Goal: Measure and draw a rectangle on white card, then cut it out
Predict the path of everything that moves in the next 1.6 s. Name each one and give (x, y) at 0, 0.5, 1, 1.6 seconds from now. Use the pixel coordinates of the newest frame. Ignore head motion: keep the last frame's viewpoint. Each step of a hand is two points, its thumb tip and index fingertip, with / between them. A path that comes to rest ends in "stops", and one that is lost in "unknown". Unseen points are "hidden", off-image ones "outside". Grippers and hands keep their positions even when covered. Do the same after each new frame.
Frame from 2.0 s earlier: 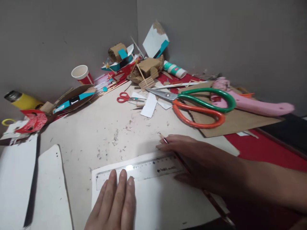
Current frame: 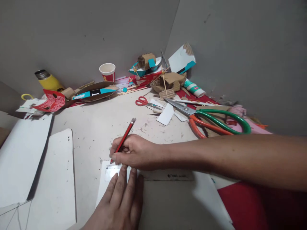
red and black pencil: (123, 140) (115, 137) (114, 137) (121, 135)
left hand: (136, 204)/(141, 182) (135, 204)/(141, 182) (138, 212)/(142, 182) (132, 209)/(142, 183)
right hand: (115, 159)/(114, 161) (108, 156)/(110, 159) (117, 157)/(119, 158) (124, 155)/(134, 155)

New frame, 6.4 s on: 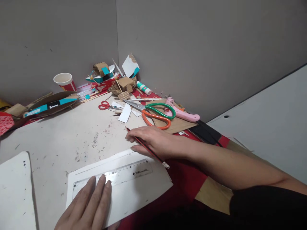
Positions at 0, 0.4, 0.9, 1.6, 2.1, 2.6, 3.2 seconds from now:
red and black pencil: (147, 148) (150, 153) (160, 141) (156, 145) (167, 149) (171, 146) (163, 138)
clear plastic ruler: (113, 178) (117, 181) (108, 182) (86, 191) outside (72, 215) (73, 204)
white card with pencil line: (120, 188) (126, 193) (124, 186) (109, 177) outside (108, 215) (109, 189)
left hand: (112, 216)/(110, 185) (101, 214)/(111, 188) (79, 215)/(96, 188) (75, 178)/(79, 164) (83, 214)/(81, 166) (88, 184)/(82, 154) (86, 186)/(79, 166)
right hand: (134, 149)/(128, 143) (139, 160)/(131, 154) (139, 151)/(132, 150) (133, 155)/(126, 148) (140, 167)/(134, 165) (141, 170)/(136, 163) (131, 150)/(130, 147)

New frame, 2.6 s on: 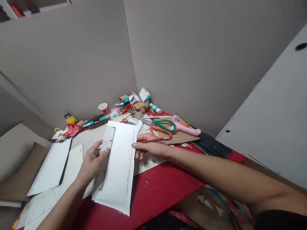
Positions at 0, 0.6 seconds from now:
left hand: (110, 148)/(109, 141) (109, 151)/(108, 148)
right hand: (131, 146)/(133, 149) (131, 141)/(133, 143)

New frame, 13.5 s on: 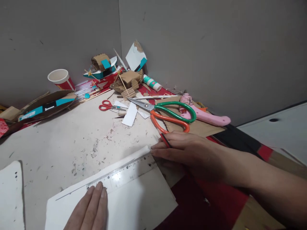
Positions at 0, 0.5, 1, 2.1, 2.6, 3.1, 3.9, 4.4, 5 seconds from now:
red and black pencil: (182, 165) (155, 160) (127, 154) (139, 143) (157, 162) (173, 180) (168, 178) (189, 163) (194, 144)
clear plastic ruler: (123, 175) hidden hidden (124, 177) (126, 174) (120, 166) (117, 159) (113, 148) (121, 179)
white card with pencil line: (115, 195) (114, 203) (114, 211) (114, 211) (116, 208) (111, 191) (102, 203) (61, 224) outside

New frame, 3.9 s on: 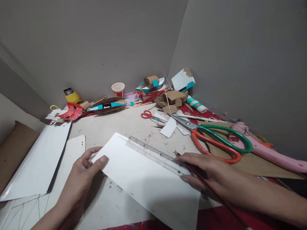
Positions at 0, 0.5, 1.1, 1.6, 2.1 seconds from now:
red and black pencil: (211, 190) (243, 176) (253, 158) (249, 168) (239, 179)
clear plastic ruler: (156, 157) (159, 144) (164, 169) (160, 197) (152, 181)
white card with pencil line: (146, 179) (117, 178) (131, 200) (140, 199) (154, 206)
left hand: (107, 155)/(103, 149) (108, 158)/(107, 145) (112, 164)/(116, 156) (124, 175)/(129, 172) (132, 208)/(143, 187)
right hand: (183, 173)/(175, 166) (181, 156)/(178, 162) (194, 149)/(193, 147) (186, 166)/(185, 164) (176, 167)/(174, 166)

